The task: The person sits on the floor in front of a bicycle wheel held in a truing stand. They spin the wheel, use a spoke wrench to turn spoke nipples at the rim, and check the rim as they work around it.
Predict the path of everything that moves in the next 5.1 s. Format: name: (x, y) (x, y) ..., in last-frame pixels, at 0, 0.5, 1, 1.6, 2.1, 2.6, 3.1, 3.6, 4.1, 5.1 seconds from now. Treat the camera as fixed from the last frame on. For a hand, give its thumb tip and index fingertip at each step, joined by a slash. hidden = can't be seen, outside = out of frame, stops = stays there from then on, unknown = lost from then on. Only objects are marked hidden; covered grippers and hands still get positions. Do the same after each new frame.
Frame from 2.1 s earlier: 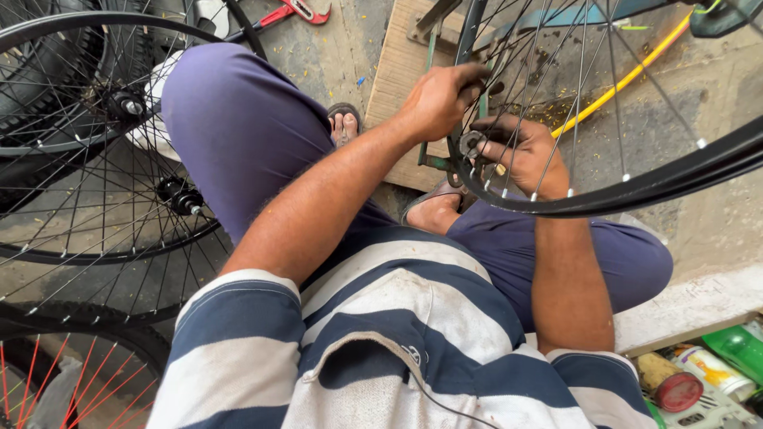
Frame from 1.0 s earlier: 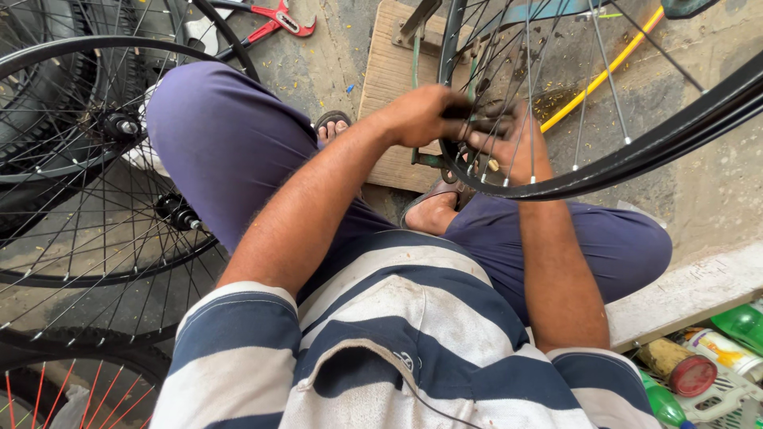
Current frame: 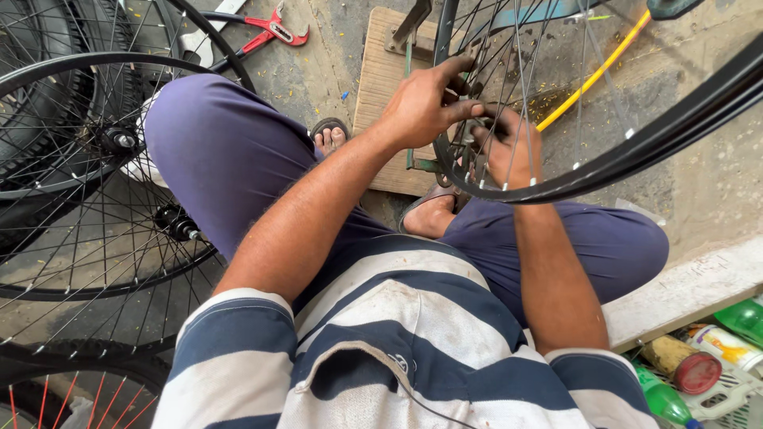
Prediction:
round metal spoke wrench: (473, 138) (462, 145) (452, 140) (454, 142) (453, 143) (461, 127) (465, 130) (458, 122) (453, 131) (453, 132)
left hand: (480, 108)/(472, 58) (474, 108)/(465, 55) (474, 104)/(464, 56) (474, 105)/(462, 55) (474, 105)/(462, 57) (463, 87)/(471, 71) (468, 110)/(473, 87) (459, 136)/(466, 105) (457, 150)/(465, 115) (462, 118)/(472, 100)
right hand: (474, 134)/(473, 112) (465, 147)/(463, 129) (441, 148)/(457, 137) (457, 144)/(456, 126) (444, 152)/(456, 137) (466, 126)/(461, 111) (456, 125)/(456, 108) (464, 121)/(465, 116) (459, 130)/(459, 122) (455, 128)/(457, 120)

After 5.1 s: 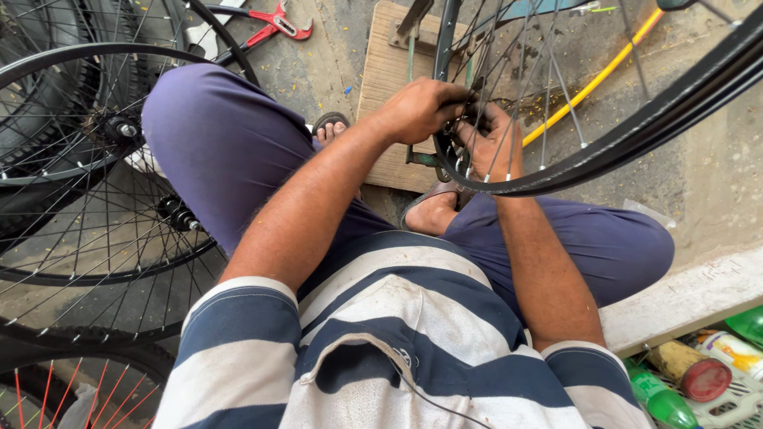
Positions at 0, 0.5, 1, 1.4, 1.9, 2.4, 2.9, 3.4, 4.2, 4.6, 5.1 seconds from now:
black spoked bicycle wheel: (590, 81) (585, 84) (524, 80) outside (552, 2) (567, 12) (495, 86) (506, 97) (547, 96) (546, 98) (590, 93)
round metal spoke wrench: (457, 126) (475, 121) (441, 137) (444, 125) (445, 142) (455, 149) (439, 142) (447, 133) (482, 110) (489, 114) (499, 109)
left hand: (465, 112)/(476, 94) (461, 119)/(460, 96) (440, 145)/(455, 131) (457, 143)/(454, 111) (451, 157)/(448, 122) (454, 156)/(468, 140) (446, 154)/(433, 131) (452, 115)/(440, 108) (444, 190)/(456, 158) (444, 191)/(454, 164) (464, 200)/(475, 172)
right hand: (458, 123)/(460, 114) (474, 131)/(475, 101) (465, 196)/(471, 172) (459, 186)/(466, 171) (470, 190)/(472, 174) (476, 195)/(481, 178) (482, 166)/(486, 157) (440, 139)/(452, 119) (488, 118)/(494, 103) (493, 117)/(498, 103) (506, 108)/(505, 94)

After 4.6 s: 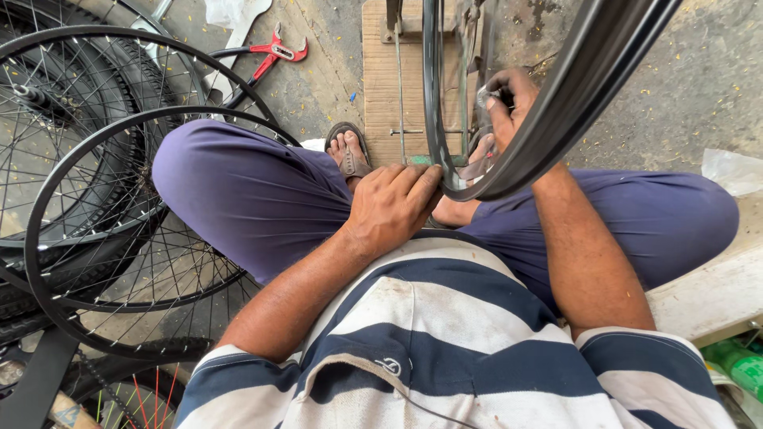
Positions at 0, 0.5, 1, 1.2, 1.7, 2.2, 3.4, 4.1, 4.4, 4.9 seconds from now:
black spoked bicycle wheel: (527, 77) (558, 69) (564, 34) (571, 33) (582, 30) (585, 33) (573, 35) (578, 40) (582, 42) (590, 38)
round metal spoke wrench: (486, 98) (498, 89) (463, 113) (464, 112) (471, 127) (469, 121) (477, 160) (463, 130) (475, 120) (462, 133)
left hand: (437, 192)/(439, 166) (450, 203)/(452, 175) (453, 73)/(447, 54) (456, 89)/(455, 68) (471, 118)/(449, 92) (464, 90)/(448, 35) (474, 111)/(459, 85) (465, 100)/(451, 72) (453, 88)/(452, 70) (457, 131)/(450, 107)
right hand: (492, 100)/(494, 83) (506, 87)/(501, 72) (468, 119)/(468, 94) (462, 118)/(464, 94) (482, 121)/(474, 98) (473, 114)/(470, 96) (490, 146)/(486, 100) (449, 138)/(462, 108) (476, 120)/(472, 96) (465, 139)/(476, 108)

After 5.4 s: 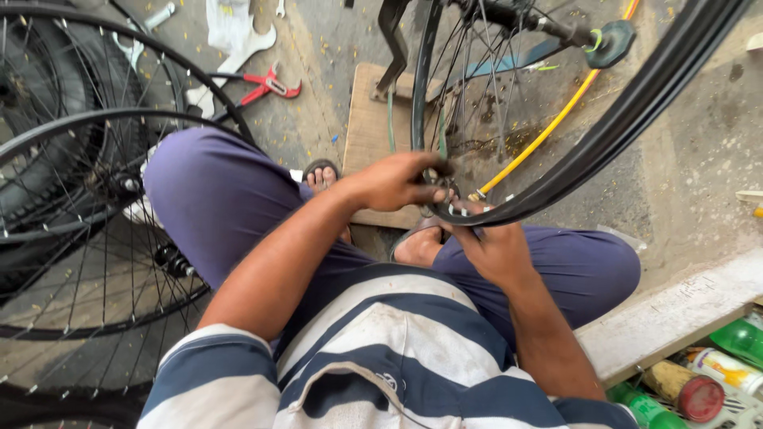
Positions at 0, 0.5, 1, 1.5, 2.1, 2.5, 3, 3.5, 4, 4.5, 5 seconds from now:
black spoked bicycle wheel: (560, 83) (552, 105) (554, 15) (540, 1) (502, 12) (486, 125) (510, 144) (500, 154) (501, 159) (513, 155) (509, 150)
round metal spoke wrench: (442, 191) (435, 175) (426, 167) (437, 165) (426, 162) (427, 170) (429, 162) (451, 156) (453, 158) (455, 156) (459, 154)
left hand: (442, 196)/(449, 170) (439, 184)/(438, 159) (434, 177)/(432, 149) (438, 178)/(443, 150) (421, 165)/(422, 130) (403, 197)/(404, 170) (464, 225)/(464, 190) (425, 230)/(430, 202) (426, 232)/(434, 207) (484, 254)/(476, 206) (404, 193)/(400, 178)
right hand: (449, 223)/(454, 207) (447, 221)/(448, 209) (457, 213)/(462, 202) (467, 203)/(473, 192) (426, 153)/(433, 127) (412, 171)/(416, 144) (435, 157)/(439, 150) (457, 154)/(463, 148) (457, 155)/(463, 149) (459, 154)/(467, 145) (464, 153)/(473, 148)

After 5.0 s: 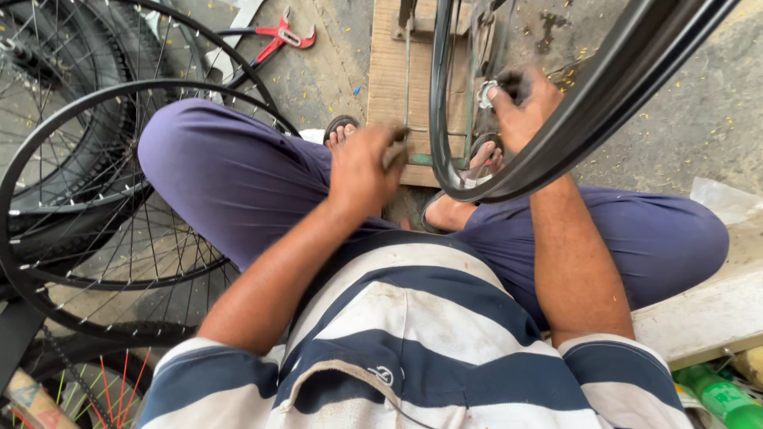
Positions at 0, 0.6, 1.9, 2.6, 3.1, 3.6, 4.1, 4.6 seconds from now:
black spoked bicycle wheel: (551, 83) (551, 82) (546, 84) (545, 86) (558, 84) (611, 40) (622, 49) (629, 44)
round metal spoke wrench: (488, 94) (487, 96) (481, 100) (483, 101) (486, 98) (466, 124) (466, 139) (456, 145)
left hand: (410, 147)/(405, 130) (402, 127)/(395, 117) (401, 124)/(394, 111) (444, 198)/(445, 169) (445, 201)/(443, 172) (458, 79)/(454, 70) (471, 110)/(473, 94) (447, 75)/(453, 53)
right hand: (493, 93)/(506, 85) (491, 92)/(500, 82) (484, 100)/(497, 85) (486, 98)/(497, 86) (488, 98)/(500, 83) (474, 122)/(475, 106) (466, 136)/(472, 122) (458, 153)/(456, 123)

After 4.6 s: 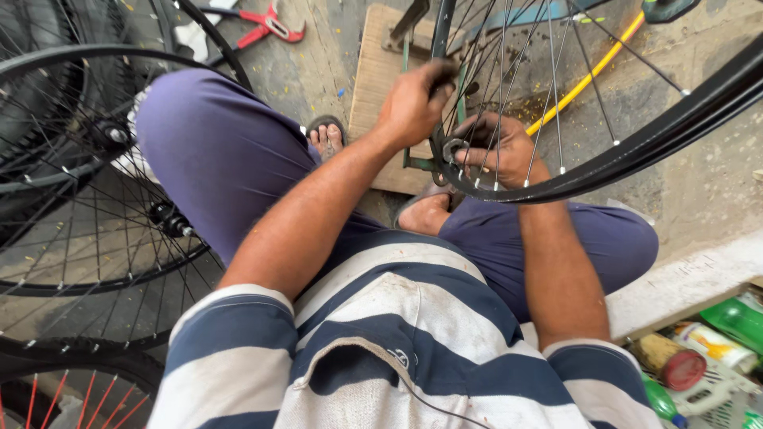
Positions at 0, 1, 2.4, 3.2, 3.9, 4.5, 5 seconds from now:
black spoked bicycle wheel: (590, 83) (590, 92) outside (578, 90) (515, 102) (517, 108) (533, 110)
round metal spoke wrench: (455, 151) (446, 130) (463, 124) (446, 135) (461, 121) (452, 132) (448, 139)
left hand: (457, 88)/(462, 70) (466, 75)/(458, 61) (476, 71)/(466, 33) (476, 92)/(467, 51) (462, 100)/(454, 65) (466, 111)/(455, 78) (468, 112)/(459, 76)
right hand: (458, 159)/(457, 132) (440, 135)/(442, 106) (450, 121)/(456, 100) (448, 140)/(446, 131) (465, 127)/(461, 102) (449, 137)/(443, 114) (441, 140)/(448, 113)

